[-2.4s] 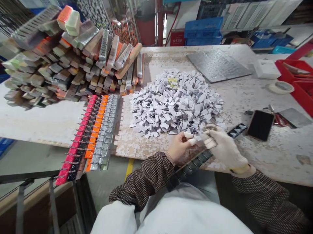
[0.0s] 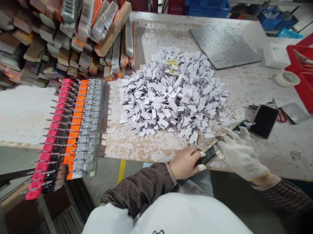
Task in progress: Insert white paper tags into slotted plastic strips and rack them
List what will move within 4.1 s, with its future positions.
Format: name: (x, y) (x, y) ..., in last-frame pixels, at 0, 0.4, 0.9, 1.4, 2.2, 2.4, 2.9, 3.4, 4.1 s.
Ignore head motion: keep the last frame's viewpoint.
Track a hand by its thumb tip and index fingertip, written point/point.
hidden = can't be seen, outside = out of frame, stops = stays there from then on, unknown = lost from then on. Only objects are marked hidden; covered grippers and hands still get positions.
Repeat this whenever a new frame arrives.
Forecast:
white paper tag: (217, 148) (223, 145) (223, 144) (223, 144) hidden hidden hidden hidden hidden
white paper tag: hidden hidden hidden hidden (201, 134) (201, 139) (203, 146) (223, 148) (219, 150)
white paper tag: hidden hidden hidden hidden hidden hidden hidden (197, 146) (201, 152)
left hand: (206, 169)/(202, 158) (208, 163)/(205, 154) (202, 123)/(201, 123) (196, 126)/(193, 122) (194, 134)/(192, 137) (198, 138)/(193, 141) (203, 145)/(196, 143) (196, 145)/(189, 146) (201, 152)/(192, 151)
right hand: (217, 146)/(216, 146) (223, 144)/(227, 144) (232, 154)/(235, 156) (228, 156)/(227, 158) (218, 141)/(220, 137) (210, 135)/(210, 139) (210, 143)/(212, 143) (230, 152)/(229, 151) (220, 151)/(224, 153)

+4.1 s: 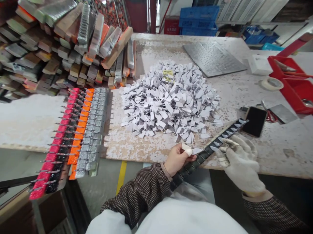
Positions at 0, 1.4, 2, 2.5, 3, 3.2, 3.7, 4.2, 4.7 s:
white paper tag: (197, 151) (202, 157) (200, 154) (214, 151) (211, 155) (208, 153) (213, 150) (210, 149) hidden
left hand: (197, 150)/(189, 151) (196, 157)/(195, 158) (198, 153)/(192, 153) (201, 149)/(194, 150) (196, 164)/(195, 160) (197, 165)/(195, 160) (198, 158)/(195, 156) (184, 140)/(187, 138) (205, 160)/(207, 154)
right hand: (216, 150)/(220, 152) (215, 148)/(214, 146) (213, 145)/(213, 144) (219, 153)/(221, 158) (212, 151)/(213, 153) (205, 151)/(208, 151) (214, 147)/(216, 148) (226, 153)/(231, 156) (213, 158)/(214, 160)

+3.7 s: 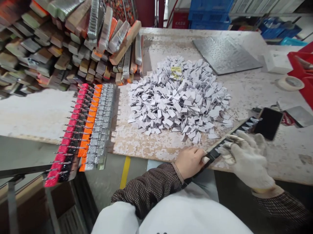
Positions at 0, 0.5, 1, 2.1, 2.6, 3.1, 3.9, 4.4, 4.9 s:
black slotted plastic strip: (216, 152) (217, 150) (219, 151) (214, 155) (211, 156) (214, 153) (220, 145) stops
white paper tag: hidden hidden (216, 160) (215, 157) (213, 158) (213, 157) (216, 149) hidden hidden
left hand: (204, 158)/(201, 156) (190, 139)/(193, 137) (212, 160)/(214, 154) (204, 164)/(202, 160) (204, 165)/(203, 160) (204, 164)/(202, 162) (184, 132)/(187, 131) (211, 156)/(200, 153) (197, 161)/(197, 158)
right hand: (221, 148)/(224, 149) (235, 155)/(240, 158) (221, 159)/(222, 161) (214, 153)/(217, 157) (211, 151)/(216, 155) (211, 152)/(214, 155) (229, 157)/(234, 159) (215, 159)/(214, 156) (217, 156)/(220, 158)

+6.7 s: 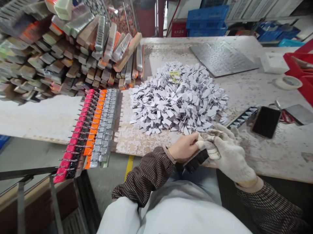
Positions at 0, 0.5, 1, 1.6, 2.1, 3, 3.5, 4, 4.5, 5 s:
white paper tag: (203, 138) (210, 152) (210, 152) (212, 153) (210, 152) hidden hidden hidden hidden hidden
white paper tag: hidden hidden hidden hidden hidden (197, 142) (210, 156) (207, 158) stops
left hand: (203, 144)/(199, 146) (201, 160)/(198, 158) (201, 161)/(199, 157) (201, 162)/(199, 159) (200, 161)/(197, 158) (190, 143)/(191, 136) (203, 162)/(203, 155) (202, 169)/(197, 160) (203, 170)/(198, 161) (204, 171)/(198, 163)
right hand: (204, 142)/(206, 140) (213, 151)/(217, 153) (213, 151)/(217, 154) (209, 151)/(213, 153) (207, 150)/(213, 153) (209, 149)/(213, 146) (216, 155)/(216, 154) (212, 157)/(214, 159) (209, 155)/(211, 159) (208, 153)/(209, 156)

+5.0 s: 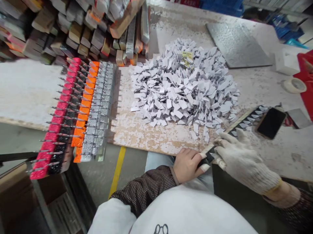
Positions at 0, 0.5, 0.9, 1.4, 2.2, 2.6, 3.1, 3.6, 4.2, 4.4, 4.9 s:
black slotted plastic strip: (227, 136) (228, 135) (228, 135) (229, 135) (239, 133) (243, 133) (235, 134) (233, 133) (237, 133) stops
white paper tag: (214, 156) (212, 156) (214, 155) (211, 155) (214, 149) hidden hidden hidden hidden hidden hidden
white paper tag: hidden hidden hidden hidden hidden (224, 154) (215, 158) (211, 156) (212, 155) (212, 155) hidden
left hand: (209, 168)/(202, 158) (209, 169)/(203, 158) (209, 167)/(202, 158) (208, 166)/(202, 157) (205, 138)/(207, 134) (218, 160)/(218, 151) (210, 167)/(202, 154) (211, 169)/(201, 156) (194, 129)/(194, 131) (192, 128)/(194, 129) (210, 160)/(209, 152)
right hand: (218, 151)/(217, 154) (212, 150)/(212, 152) (215, 152)/(215, 154) (212, 151)/(214, 152) (238, 156)/(241, 160) (230, 153)/(227, 153) (218, 157)/(220, 157) (210, 150)/(209, 150) (227, 156)/(233, 158) (232, 158)/(236, 160) (225, 157)/(225, 158)

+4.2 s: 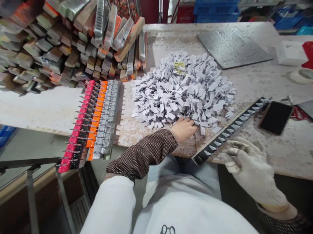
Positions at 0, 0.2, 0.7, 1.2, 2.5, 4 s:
black slotted plastic strip: (230, 129) (230, 129) (229, 130) (228, 132) (228, 132) (191, 114)
white paper tag: hidden hidden (209, 152) (203, 160) (202, 158) hidden
left hand: (190, 129)/(191, 131) (188, 129)/(191, 129) (202, 157)/(203, 149) (205, 169)/(196, 157) (206, 169)/(196, 159) (162, 179)/(154, 162)
right hand: (222, 153)/(228, 155) (227, 155)/(231, 157) (215, 152)/(217, 154) (208, 160)/(208, 159) (200, 154)/(201, 156) unknown

